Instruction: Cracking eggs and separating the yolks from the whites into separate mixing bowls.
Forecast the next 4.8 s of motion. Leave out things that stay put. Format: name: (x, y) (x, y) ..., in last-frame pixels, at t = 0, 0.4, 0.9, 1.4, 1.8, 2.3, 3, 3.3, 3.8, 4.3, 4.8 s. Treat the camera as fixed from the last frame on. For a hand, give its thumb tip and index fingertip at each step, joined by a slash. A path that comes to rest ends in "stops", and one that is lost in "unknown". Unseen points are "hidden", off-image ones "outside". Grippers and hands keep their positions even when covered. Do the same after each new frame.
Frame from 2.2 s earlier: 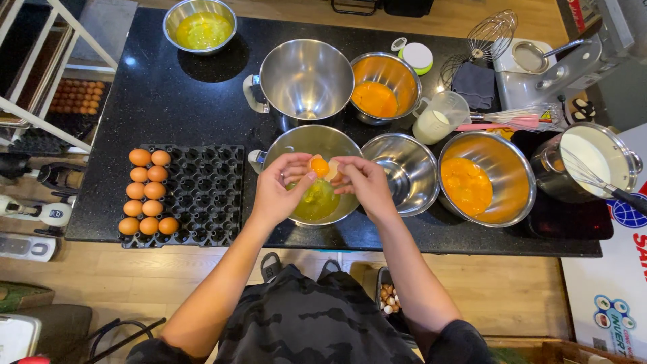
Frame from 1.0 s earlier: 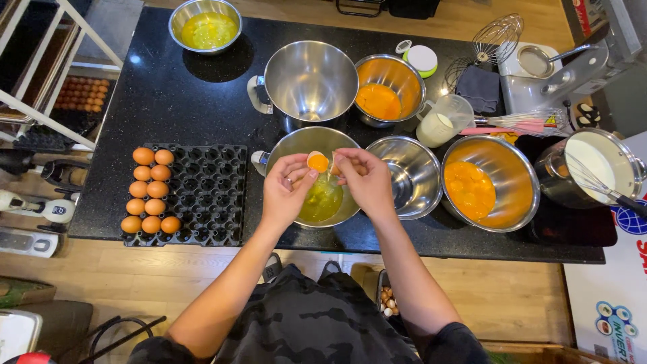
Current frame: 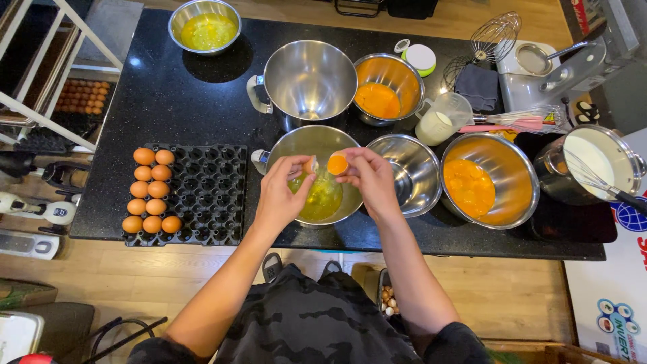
brown eggshell half: (312, 164) (312, 164) (307, 165) (317, 165) (326, 167) (318, 162) (417, 181) (449, 220) hidden hidden hidden
brown eggshell half: (338, 164) (343, 165) (378, 168) (401, 171) (389, 192) (393, 186) (415, 205) (449, 220) hidden hidden hidden
brown egg: (171, 223) (171, 223) (171, 223) (171, 223) (171, 223) (171, 223) (171, 223) (171, 223) (170, 218) (234, 176) (364, 176)
left hand: (313, 175)/(309, 157) (313, 175)/(307, 157) (306, 174)/(299, 159) (316, 175)/(310, 158) (326, 177)/(319, 159) (318, 172)/(311, 154) (418, 191)/(419, 174) (397, 193)/(397, 163) (169, 229)/(173, 213) (242, 186)/(226, 169) (346, 189)/(337, 165)
right hand: (351, 155)/(341, 154) (355, 156)/(345, 154) (392, 162)/(384, 159) (413, 169)/(402, 166) (394, 185)/(389, 185) (392, 190)/(398, 182) (422, 188)/(412, 183) (457, 221)/(443, 212) (478, 267)/(476, 268) (363, 190)/(367, 173) (361, 190)/(363, 164)

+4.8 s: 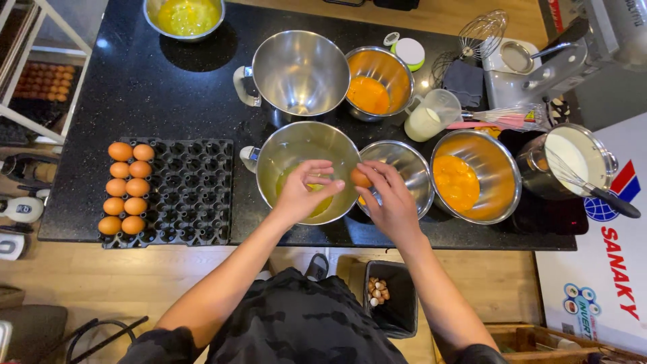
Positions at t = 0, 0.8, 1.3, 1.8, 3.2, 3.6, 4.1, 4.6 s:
brown egg: (361, 177) (330, 174) (326, 170) (325, 162) (324, 167) (332, 169) (337, 158) (339, 171)
left hand: (341, 188)/(331, 163) (327, 183)/(324, 164) (319, 176)/(315, 160) (309, 169)/(310, 155) (311, 172)/(308, 155) (309, 165)/(306, 146) (316, 172)/(309, 147) (304, 167)/(300, 148)
right hand: (357, 190)/(360, 165) (331, 182)/(336, 163) (321, 178)/(328, 158) (337, 169)/(338, 147) (339, 165)/(328, 159) (344, 162)/(332, 157) (351, 150)/(339, 146) (342, 155)/(338, 154)

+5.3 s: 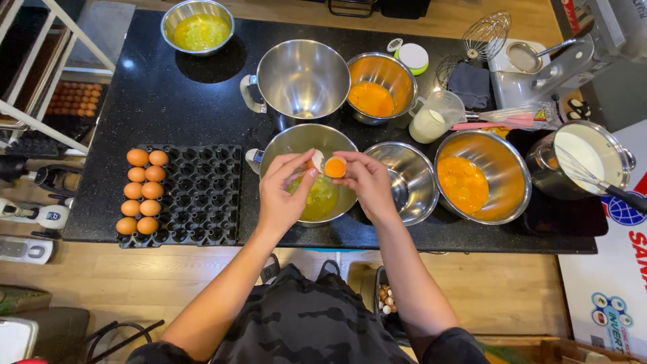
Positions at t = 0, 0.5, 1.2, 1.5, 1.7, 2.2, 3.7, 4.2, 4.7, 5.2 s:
steel mixer bowl with handle: (303, 81) (303, 81) (303, 81) (303, 81) (298, 83) (296, 77) (278, 169) (297, 170) (298, 168) (303, 168)
brown egg: (336, 167) (387, 186) (402, 193) (456, 254) (454, 302) hidden hidden hidden hidden hidden
brown eggshell half: (316, 160) (316, 166) (401, 184) (456, 254) (454, 302) hidden hidden hidden hidden hidden
left hand: (315, 172)/(313, 150) (317, 174)/(318, 156) (408, 192)/(404, 176) (367, 147)/(360, 141) (261, 85)/(252, 106) (274, 109)/(273, 114) (250, 203)/(248, 214) (264, 201)/(265, 216) (272, 189)/(266, 217) (239, 181)/(254, 218)
right hand: (348, 164)/(336, 155) (392, 180)/(393, 175) (410, 188)/(406, 176) (467, 249)/(458, 238) (472, 298)/(462, 305) (332, 214)/(318, 240) (354, 217)/(357, 202) (346, 215)/(350, 202) (348, 212)/(356, 202) (405, 229)/(399, 246)

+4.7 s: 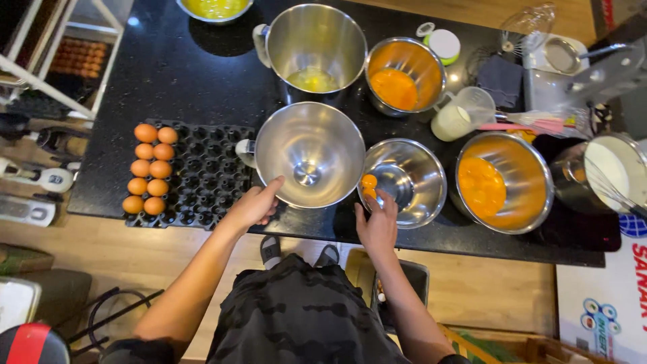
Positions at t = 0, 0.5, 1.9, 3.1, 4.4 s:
brown egg: (154, 205) (154, 205) (154, 205) (142, 209) (355, 173)
left hand: (281, 177)/(274, 206) (248, 168)/(261, 205) (255, 170)/(261, 203) (169, 202)/(138, 201) (339, 186)/(329, 164)
right hand: (358, 207)/(367, 196) (414, 227)/(406, 244) (409, 214)/(386, 234) (379, 211)/(361, 243) (353, 187)/(357, 160)

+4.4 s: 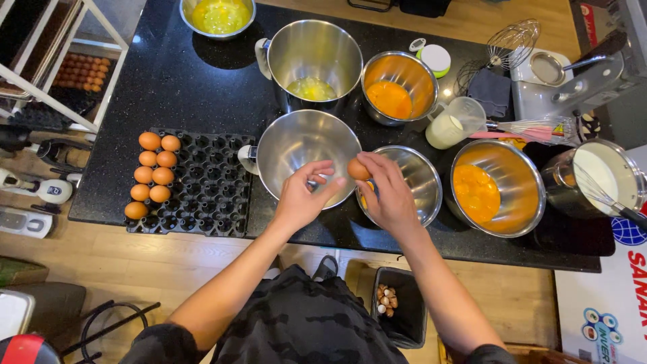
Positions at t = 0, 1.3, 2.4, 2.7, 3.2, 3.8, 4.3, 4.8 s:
brown egg: (359, 169) (320, 163) (326, 162) (323, 157) (329, 153) (340, 131) (336, 134) (329, 138)
brown eggshell half: hidden hidden hidden (313, 154) (314, 149) (323, 130) (307, 139) (310, 145)
left hand: (343, 185)/(332, 165) (320, 169)/(316, 150) (317, 166)/(314, 150) (309, 159)/(310, 145) (317, 160)/(317, 139) (325, 142)/(327, 115) (306, 146)/(303, 123) (307, 155)/(303, 133)
right hand: (356, 184)/(360, 157) (319, 171)/(322, 148) (319, 168)/(322, 148) (332, 160)/(332, 143) (339, 152)/(333, 140) (352, 131)/(343, 120) (348, 133)/(340, 124) (329, 143)/(334, 125)

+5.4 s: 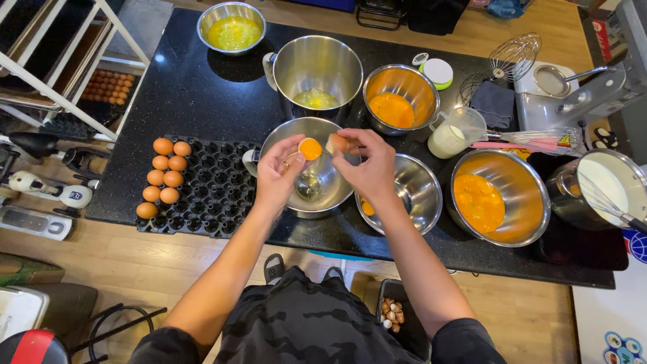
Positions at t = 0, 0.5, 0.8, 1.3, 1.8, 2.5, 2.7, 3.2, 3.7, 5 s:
brown egg: (337, 145) (327, 157) (329, 156) (332, 147) (332, 147) (337, 151) (338, 148) (379, 156) (392, 189) (393, 186)
brown eggshell half: (309, 150) (313, 154) (314, 153) (309, 158) (307, 155) (308, 158) (308, 160) (308, 161) (316, 165) (368, 168)
left hand: (304, 157)/(302, 137) (307, 162)/(309, 142) (309, 161)/(315, 140) (307, 165)/(307, 146) (305, 163)/(304, 144) (306, 165)/(306, 144) (306, 167)/(307, 147) (305, 170)/(307, 151) (313, 172)/(314, 155) (365, 173)/(369, 156)
right hand: (336, 151)/(340, 131) (336, 150)/(327, 147) (341, 147)/(328, 146) (343, 136)/(330, 138) (342, 133)/(329, 137) (344, 137)/(331, 143) (345, 135)/(332, 140) (389, 147)/(374, 149) (386, 191)/(392, 184) (403, 187)/(402, 183)

